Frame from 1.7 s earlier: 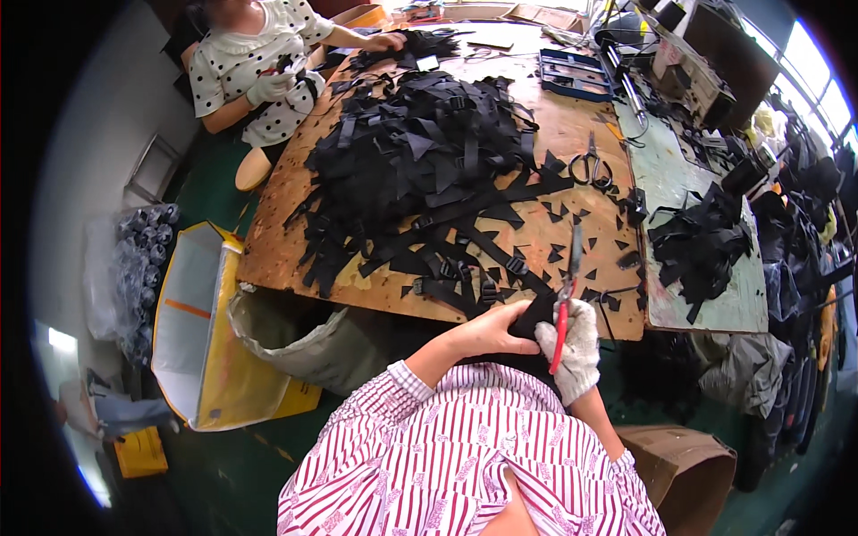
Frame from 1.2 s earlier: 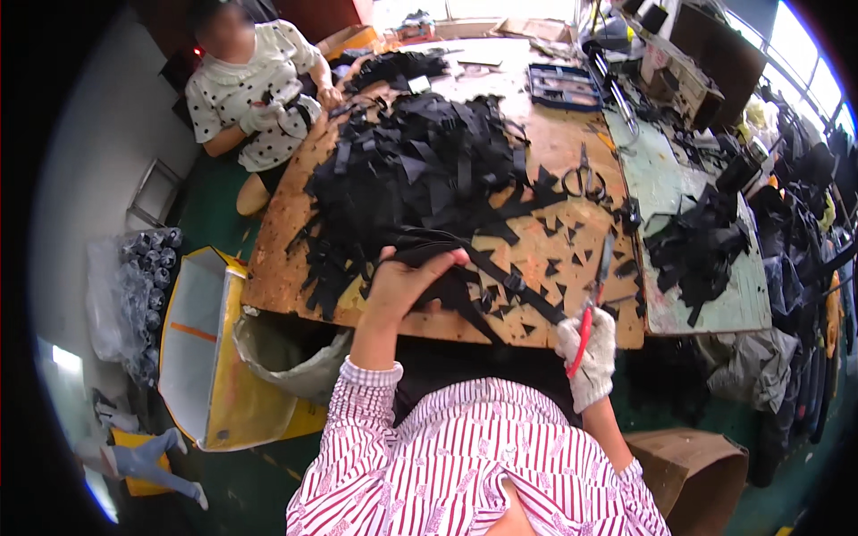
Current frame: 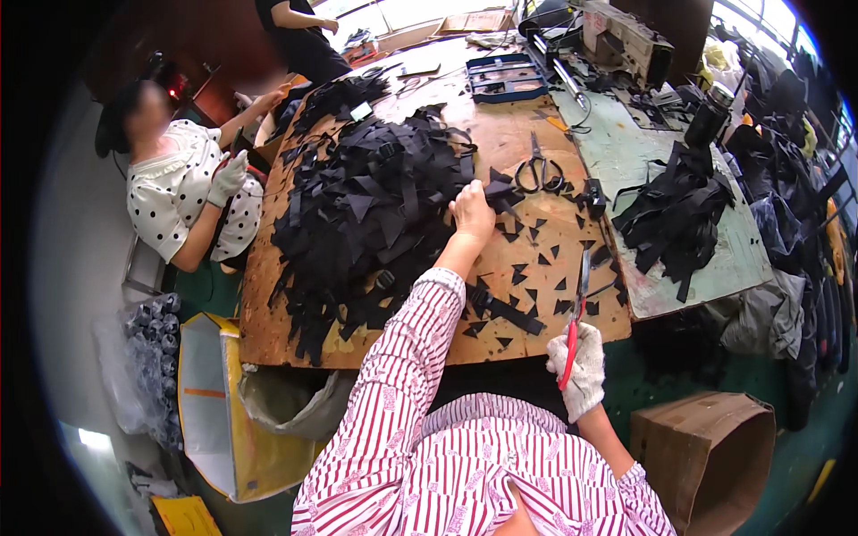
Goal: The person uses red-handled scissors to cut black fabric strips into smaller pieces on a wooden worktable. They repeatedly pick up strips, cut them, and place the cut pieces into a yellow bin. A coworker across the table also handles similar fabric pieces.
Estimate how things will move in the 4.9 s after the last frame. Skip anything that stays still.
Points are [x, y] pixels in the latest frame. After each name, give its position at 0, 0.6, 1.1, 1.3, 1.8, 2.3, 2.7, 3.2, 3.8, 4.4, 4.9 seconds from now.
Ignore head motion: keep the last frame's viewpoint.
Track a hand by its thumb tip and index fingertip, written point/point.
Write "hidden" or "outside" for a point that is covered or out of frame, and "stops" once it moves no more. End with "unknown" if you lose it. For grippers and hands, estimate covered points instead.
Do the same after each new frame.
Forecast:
red-handled scissors: [576, 319] [579, 316] [571, 321] [559, 321] [525, 318] [520, 325] [520, 325] [520, 326] [519, 326] [514, 329] [547, 308]
bunch of black fabric straps: [491, 198] [495, 202] [433, 212] [402, 237] [408, 280] [434, 283] [454, 297] [468, 303] [470, 308] [457, 303] [459, 310]
left hand: [482, 205]/[480, 190] [495, 212]/[489, 204] [434, 186]/[441, 185] [405, 224]/[414, 222] [430, 273]/[439, 279] [461, 280]/[467, 285] [479, 295]/[481, 306] [483, 306]/[481, 305] [485, 313]/[483, 309] [479, 310]/[479, 313] [480, 316]/[481, 317]
right hand: [553, 344]/[570, 331] [558, 342]/[573, 331] [551, 347]/[566, 336] [541, 349]/[557, 336] [518, 361]/[533, 333] [511, 371]/[530, 332] [511, 365]/[530, 334] [513, 362]/[523, 340] [506, 360]/[517, 343] [510, 367]/[516, 352] [524, 344]/[535, 332]

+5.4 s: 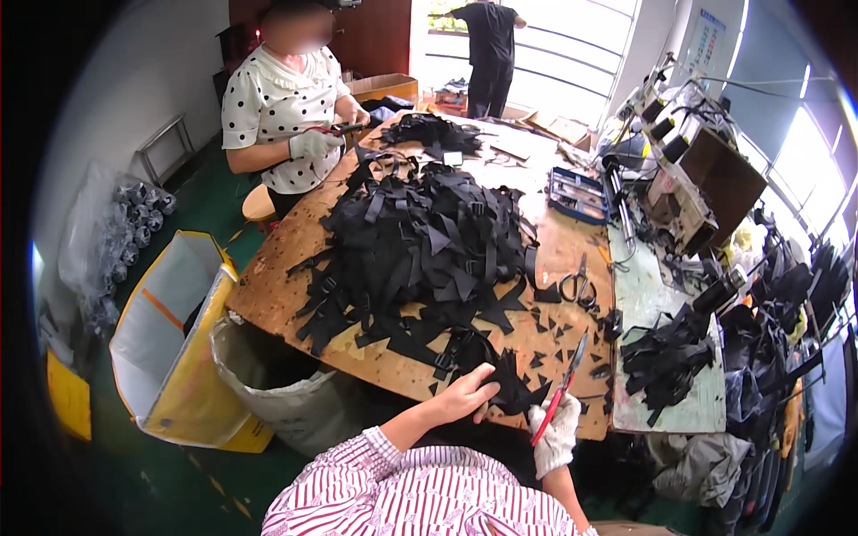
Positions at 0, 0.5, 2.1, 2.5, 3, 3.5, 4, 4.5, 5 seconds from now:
red-handled scissors: [560, 389] [547, 378] [576, 392] [557, 397] [555, 399] [561, 393] [572, 364] [558, 368] [552, 371]
bunch of black fabric straps: [504, 383] [514, 396] [362, 274] [420, 289] [447, 289] [458, 278] [501, 395] [494, 401] [495, 377]
left hand: [499, 385]/[499, 376] [507, 404]/[517, 398] [403, 289]/[396, 261] [444, 296]/[445, 299] [467, 288]/[465, 294] [471, 291]/[467, 292] [500, 390]/[505, 378] [501, 404]/[505, 392] [514, 399]/[522, 373]
right hand: [534, 409]/[558, 395] [518, 402]/[541, 388] [549, 409]/[567, 399] [532, 414]/[549, 406] [533, 414]/[546, 407] [533, 409]/[553, 400] [540, 387]/[567, 370] [528, 394]/[548, 370] [522, 392]/[543, 374]

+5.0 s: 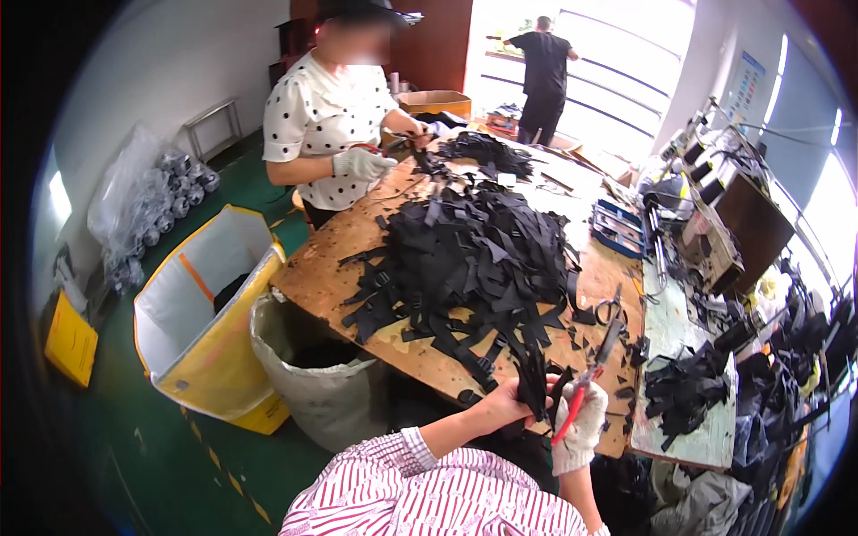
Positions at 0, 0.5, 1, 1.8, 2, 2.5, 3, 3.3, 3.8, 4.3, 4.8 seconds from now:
red-handled scissors: [586, 381] [572, 397] [538, 405] [529, 408] [528, 407] [530, 414] [563, 399] [566, 402] [560, 410] [550, 413] [538, 409]
bunch of black fabric straps: [534, 382] [499, 351] [493, 343] [497, 360] [500, 360] [506, 367] [484, 366] [484, 378] [365, 294] [433, 274] [419, 294]
left hand: [549, 403]/[558, 381] [514, 376]/[515, 356] [512, 359]/[510, 353] [509, 372]/[504, 375] [510, 376]/[508, 376] [506, 388]/[509, 382] [502, 388]/[502, 368] [495, 396]/[497, 368] [404, 281]/[400, 282] [434, 292]/[420, 272] [436, 295]/[435, 303]
right hand: [557, 398]/[578, 383] [554, 413]/[567, 401] [521, 440]/[536, 418] [513, 437]/[527, 421] [511, 436]/[525, 421] [517, 435]/[522, 425] [545, 422]/[546, 415] [553, 413]/[550, 415] [548, 417]/[546, 421] [539, 427]/[539, 428] [525, 428]/[531, 421]

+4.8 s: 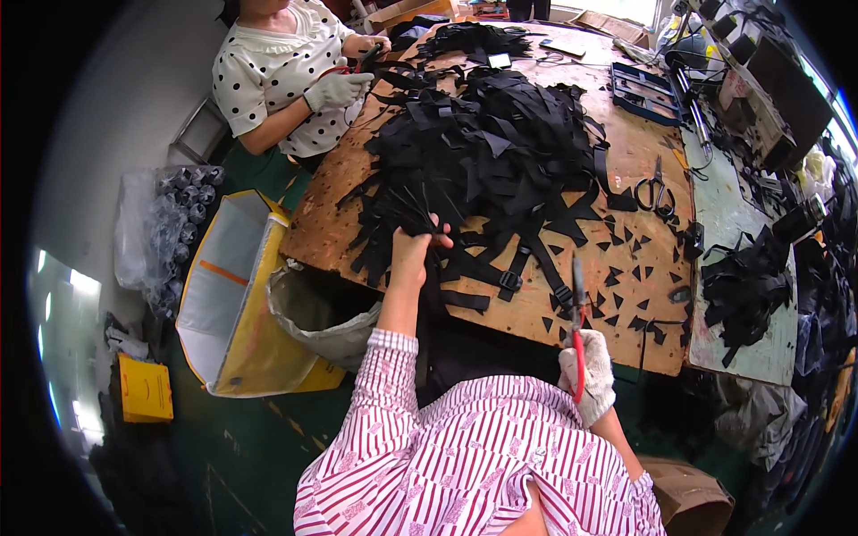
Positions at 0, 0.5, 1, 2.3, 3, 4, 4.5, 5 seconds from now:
red-handled scissors: [578, 327] [551, 318] [558, 319] [561, 318] [594, 316] [589, 317] [599, 312] [579, 328]
bunch of black fabric straps: [417, 217] [481, 256] [507, 269] [521, 295] [464, 244] [443, 196] [448, 208] [498, 243]
left hand: [436, 213]/[439, 221] [508, 261]/[507, 264] [533, 278]/[530, 289] [536, 298]/[524, 303] [496, 251]/[496, 240] [457, 184]/[454, 187] [492, 217]/[490, 211] [525, 255]/[519, 245]
right hand: [564, 352]/[571, 342] [539, 352]/[560, 324] [541, 348]/[560, 329] [546, 347]/[557, 332] [588, 323]/[581, 333] [578, 330]/[576, 335] [588, 333]/[590, 327] [562, 361]/[577, 342]

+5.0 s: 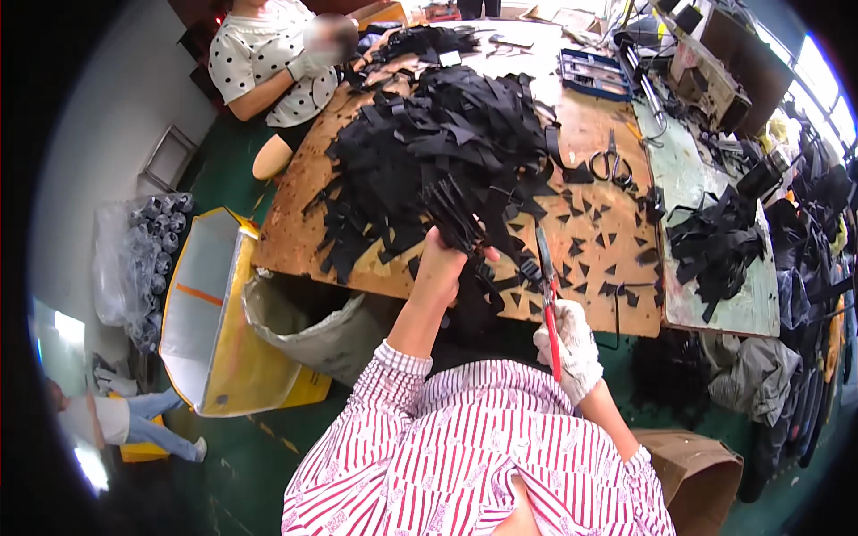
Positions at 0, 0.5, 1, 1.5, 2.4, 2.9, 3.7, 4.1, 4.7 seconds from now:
red-handled scissors: [548, 297] [541, 299] [541, 298] [539, 297] [567, 290] [569, 295] [579, 300] [580, 302] [567, 296]
bunch of black fabric straps: [456, 221] [480, 228] [498, 254] [501, 260] [458, 249] [420, 163] [432, 151] [431, 151] [450, 169]
left hand: [483, 229]/[477, 221] [502, 251]/[502, 247] [506, 272]/[510, 262] [508, 279]/[505, 259] [478, 252]/[479, 240] [437, 146]/[438, 156] [437, 144]/[439, 150] [441, 142]/[438, 146] [476, 180]/[475, 174]
right hand: [536, 332]/[549, 313] [529, 330]/[544, 308] [527, 331]/[543, 309] [532, 328]/[542, 313] [561, 305]/[558, 302] [564, 305]/[559, 313] [576, 308]/[568, 314] [574, 308]/[569, 318] [558, 324]/[563, 310]

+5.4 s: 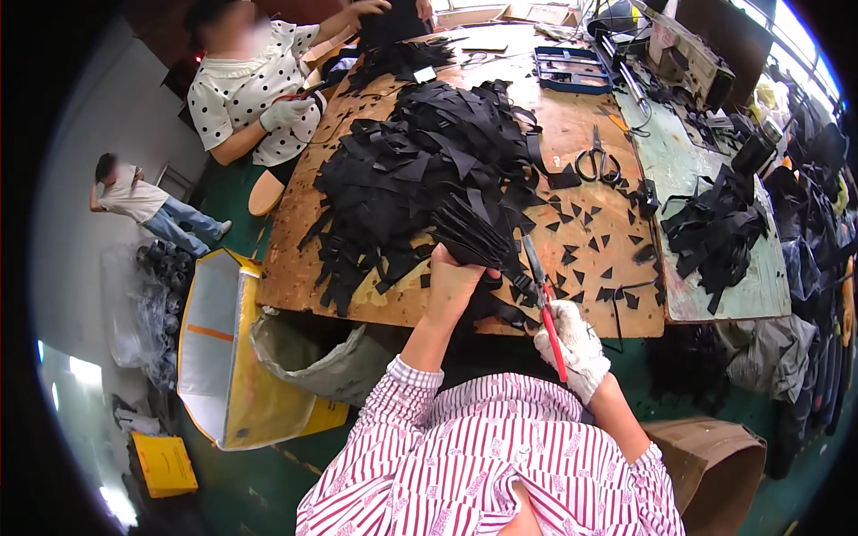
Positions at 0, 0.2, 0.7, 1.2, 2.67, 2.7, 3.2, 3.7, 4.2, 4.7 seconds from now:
red-handled scissors: [543, 303] [544, 302] [540, 300] [538, 303] [558, 290] [568, 289] [579, 302] [574, 303] [574, 305] [567, 308]
bunch of black fabric straps: [472, 237] [490, 251] [493, 257] [488, 261] [496, 269] [495, 269] [394, 223] [361, 199] [391, 191] [277, 184]
left hand: [494, 257]/[494, 250] [501, 269]/[506, 266] [496, 280]/[503, 271] [495, 276]/[499, 272] [506, 294]/[504, 267] [506, 294]/[504, 267] [407, 230]/[396, 201] [387, 215]/[363, 198] [403, 211]/[385, 195] [305, 165]/[289, 164]
right hand: [536, 337]/[549, 313] [536, 334]/[549, 313] [532, 332]/[543, 316] [527, 332]/[531, 323] [548, 309]/[544, 310] [558, 303]/[551, 306] [584, 320]/[568, 314] [573, 319]/[564, 316] [568, 319]/[563, 317] [558, 321]/[555, 317]

